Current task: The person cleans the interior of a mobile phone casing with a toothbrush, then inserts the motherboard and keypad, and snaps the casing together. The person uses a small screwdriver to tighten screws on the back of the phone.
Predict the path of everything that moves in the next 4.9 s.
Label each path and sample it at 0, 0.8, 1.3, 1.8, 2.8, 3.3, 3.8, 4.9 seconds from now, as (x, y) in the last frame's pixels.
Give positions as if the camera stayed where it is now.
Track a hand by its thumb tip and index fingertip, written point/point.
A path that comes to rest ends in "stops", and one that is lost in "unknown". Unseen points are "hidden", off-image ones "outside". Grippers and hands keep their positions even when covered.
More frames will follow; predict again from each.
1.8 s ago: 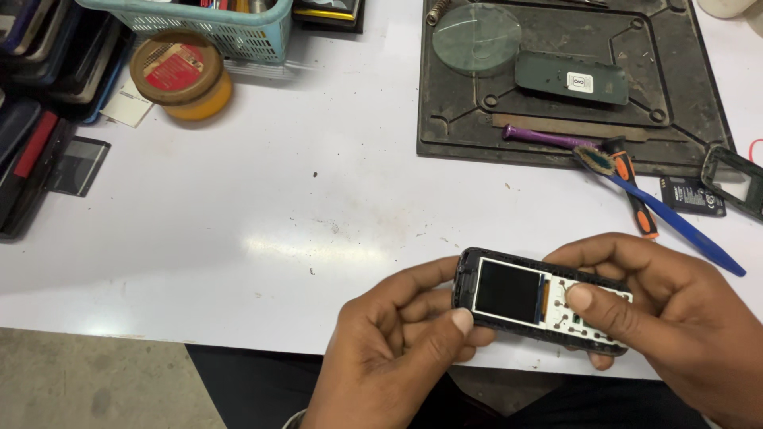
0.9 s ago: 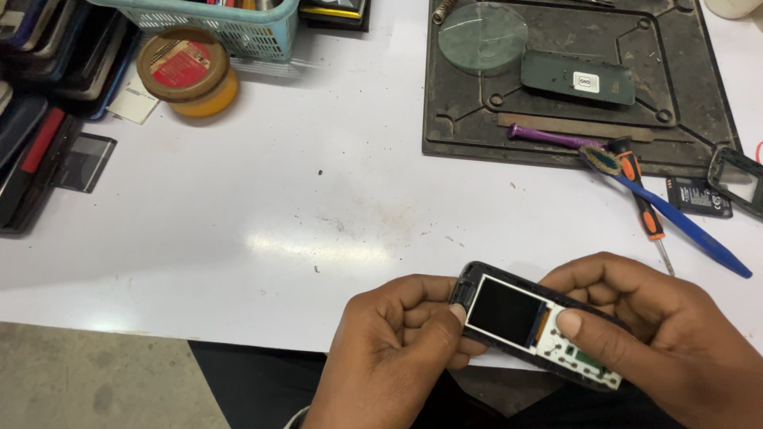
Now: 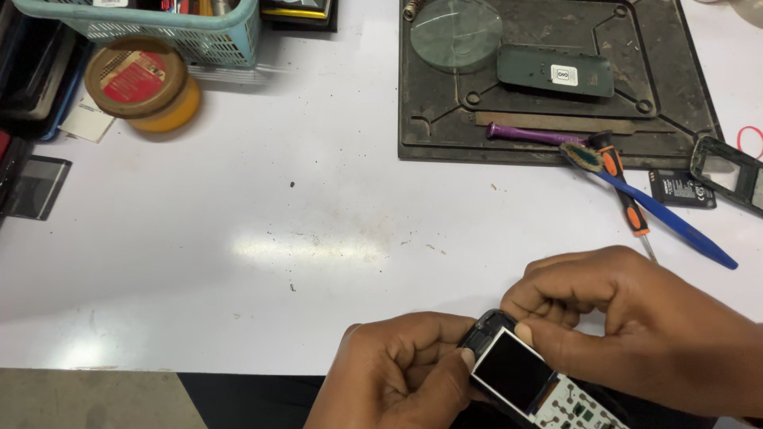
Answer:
opened phone body with screen and motherboard: (544, 392) (511, 329) (480, 224) (495, 142) (513, 175) (522, 161) (527, 149) (530, 147)
left hand: (459, 359)/(487, 350) (434, 289)/(460, 280) (463, 243)/(472, 217) (485, 152)/(493, 132) (488, 221)/(495, 196) (489, 208)/(487, 165) (498, 195)/(499, 179) (487, 195)/(486, 185)
right hand: (512, 335)/(517, 336) (515, 279)/(497, 277) (518, 222)/(493, 222) (534, 153)/(501, 153) (548, 191)/(522, 186) (557, 184)/(530, 177) (564, 177)/(539, 162) (566, 173)/(534, 160)

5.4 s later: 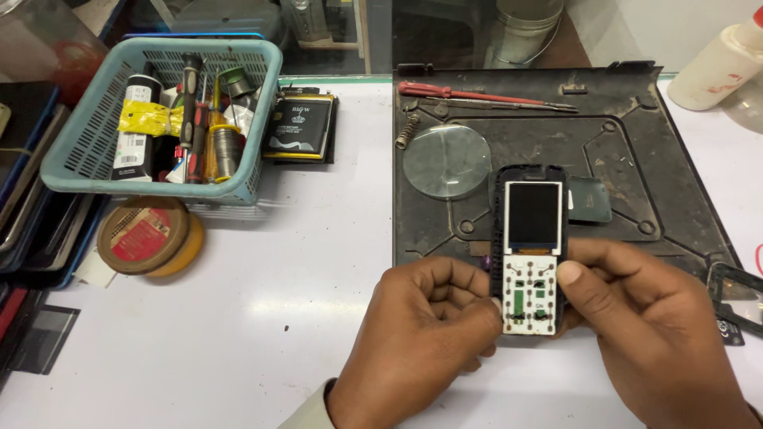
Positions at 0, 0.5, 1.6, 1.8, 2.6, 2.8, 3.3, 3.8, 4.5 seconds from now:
opened phone body with screen and motherboard: (529, 251) (529, 252) (488, 252) (485, 256) (490, 263) (496, 264) (494, 271) (494, 269) (526, 337)
left hand: (497, 310)/(494, 301) (493, 314)/(492, 302) (510, 308)/(495, 298) (507, 311)/(493, 300) (488, 286)/(496, 311) (496, 290)/(498, 316) (493, 297)/(493, 322) (491, 289)/(492, 294) (520, 360)/(508, 373)
right hand: (570, 280)/(540, 256) (571, 279)/(544, 256) (532, 303)/(505, 276) (525, 308)/(503, 279) (534, 295)/(504, 291) (533, 295)/(505, 292) (529, 305)/(512, 296) (534, 294)/(514, 294) (586, 280)/(546, 267)

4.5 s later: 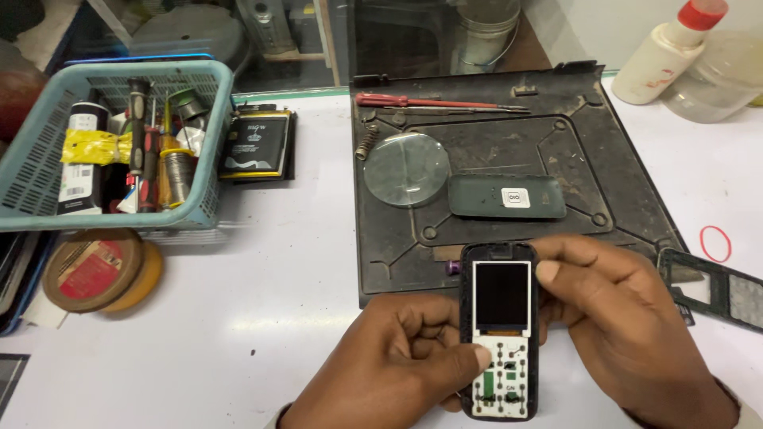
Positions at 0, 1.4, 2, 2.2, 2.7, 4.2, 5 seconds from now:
opened phone body with screen and motherboard: (500, 332) (483, 358) (477, 342) (477, 343) (449, 296) (455, 287) (456, 274)
left hand: (493, 357)/(483, 371) (456, 321)/(473, 292) (451, 310)/(467, 277) (456, 315)/(473, 276) (406, 270)/(421, 243) (457, 318)/(450, 282) (457, 307)/(455, 257)
right hand: (552, 272)/(515, 262) (512, 310)/(500, 297) (509, 307)/(492, 296) (509, 312)/(497, 310) (492, 319)/(471, 317) (486, 305)/(474, 326) (490, 300)/(471, 317)

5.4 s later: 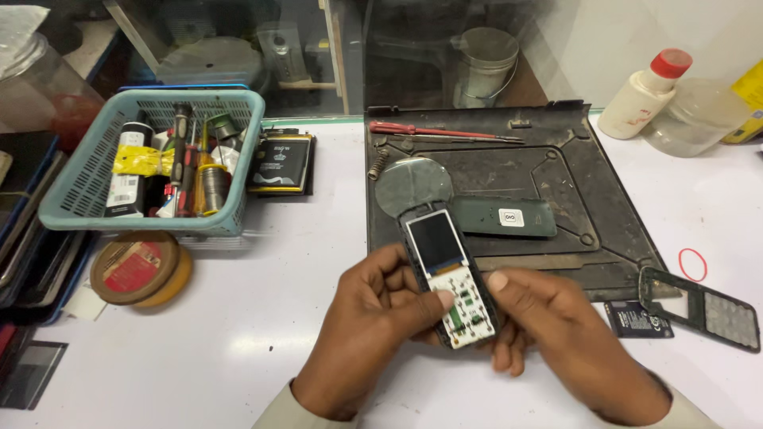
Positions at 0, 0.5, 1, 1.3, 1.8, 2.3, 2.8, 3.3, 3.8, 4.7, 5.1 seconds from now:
opened phone body with screen and motherboard: (448, 273) (464, 301) (476, 367) (477, 368) (467, 395) (462, 395) (471, 395) (482, 402) stops
phone front casing with keypad: (697, 309) (697, 309) (697, 309) (697, 309) (697, 309) (697, 309) (691, 292) (585, 368) (423, 352) (426, 317) (427, 319)
blue toothbrush: (624, 360) (624, 360) (624, 360) (624, 360) (624, 360) (624, 360) (624, 360) (624, 360) (589, 330) (554, 290) (550, 290)
left hand: (446, 293)/(445, 266) (459, 313)/(461, 283) (442, 407)/(437, 283) (433, 403)/(433, 309) outside/(421, 354) outside/(412, 353) outside/(420, 352) (468, 400)/(438, 318) (351, 259)/(426, 248) (382, 228)/(455, 221) (395, 231)/(458, 221)
right hand: (494, 280)/(476, 312) (502, 345)/(501, 352) (525, 359)/(499, 343) (504, 417)/(505, 328) outside/(488, 342) (649, 349)/(643, 272) (686, 324)/(677, 259) (559, 388)/(574, 282) (583, 326)/(607, 303) (550, 284)/(544, 287) (555, 279)/(550, 288)

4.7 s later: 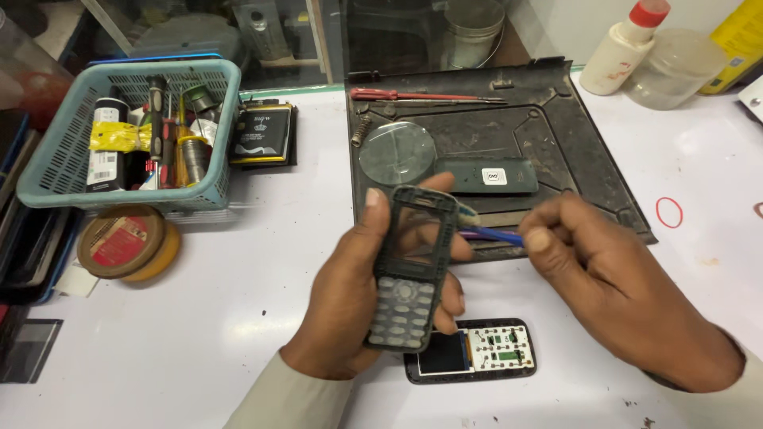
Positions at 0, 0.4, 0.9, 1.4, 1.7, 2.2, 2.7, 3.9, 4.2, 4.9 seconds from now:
phone front casing with keypad: (411, 271) (411, 273) (414, 288) (420, 289) (418, 291) (413, 290) (413, 283) (401, 285) (400, 284) (416, 297)
blue toothbrush: (536, 243) (533, 244) (515, 245) (524, 250) (505, 254) (465, 299) (472, 270) (494, 297) (496, 297) (495, 238)
left hand: (367, 193)/(441, 184) (381, 196)/(444, 184) (388, 210)/(442, 205) (393, 212)/(447, 207) (388, 210)/(449, 208) (390, 208)/(454, 204) (386, 197)/(454, 187) (376, 203)/(441, 208) (381, 202)/(445, 208) (386, 207)/(459, 207)
right hand: (534, 241)/(529, 245) (539, 237)/(535, 246) (522, 249)/(529, 247) (534, 252)/(543, 249) (515, 259)/(526, 264) (476, 300)/(498, 303) (483, 277)/(504, 285) (508, 290)/(526, 290) (507, 292)/(526, 295) (507, 237)/(527, 246)

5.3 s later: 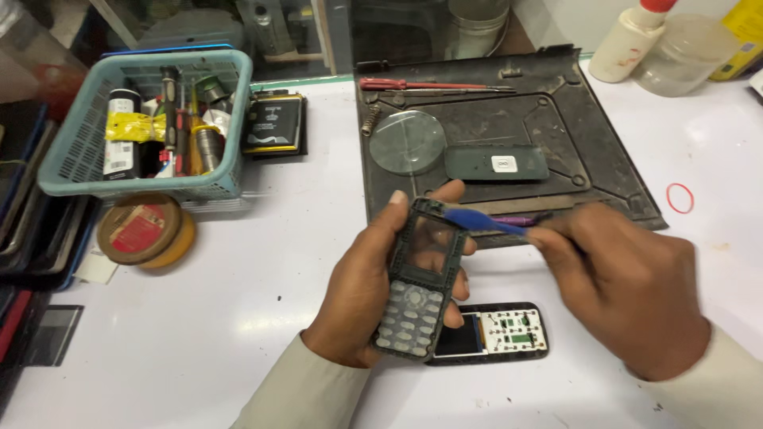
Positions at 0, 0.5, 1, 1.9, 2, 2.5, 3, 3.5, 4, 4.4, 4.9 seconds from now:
phone front casing with keypad: (421, 280) (402, 245) (318, 240) (382, 251) (409, 253) (410, 245) (382, 239) (387, 238) (409, 246) (432, 254) (411, 267)
blue toothbrush: (529, 234) (549, 236) (562, 248) (544, 245) (542, 239) (490, 338) (495, 310) (499, 292) (505, 295) (515, 294) (530, 243)
left hand: (396, 196)/(457, 191) (399, 202)/(423, 164) (338, 243)/(302, 215) (350, 198)/(402, 176) (379, 193)/(430, 180) (369, 191)/(426, 194) (335, 197)/(406, 173) (342, 193)/(405, 171) (360, 195)/(426, 193) (399, 202)/(433, 208) (378, 187)/(444, 162)
right hand: (527, 230)/(553, 239) (558, 240)/(579, 248) (570, 249)/(577, 255) (548, 261)/(550, 244) (550, 259)/(552, 239) (500, 345)/(498, 329) (502, 325)/(500, 305) (498, 302)/(499, 290) (518, 310)/(515, 297) (524, 304)/(528, 297) (543, 266)/(548, 246)

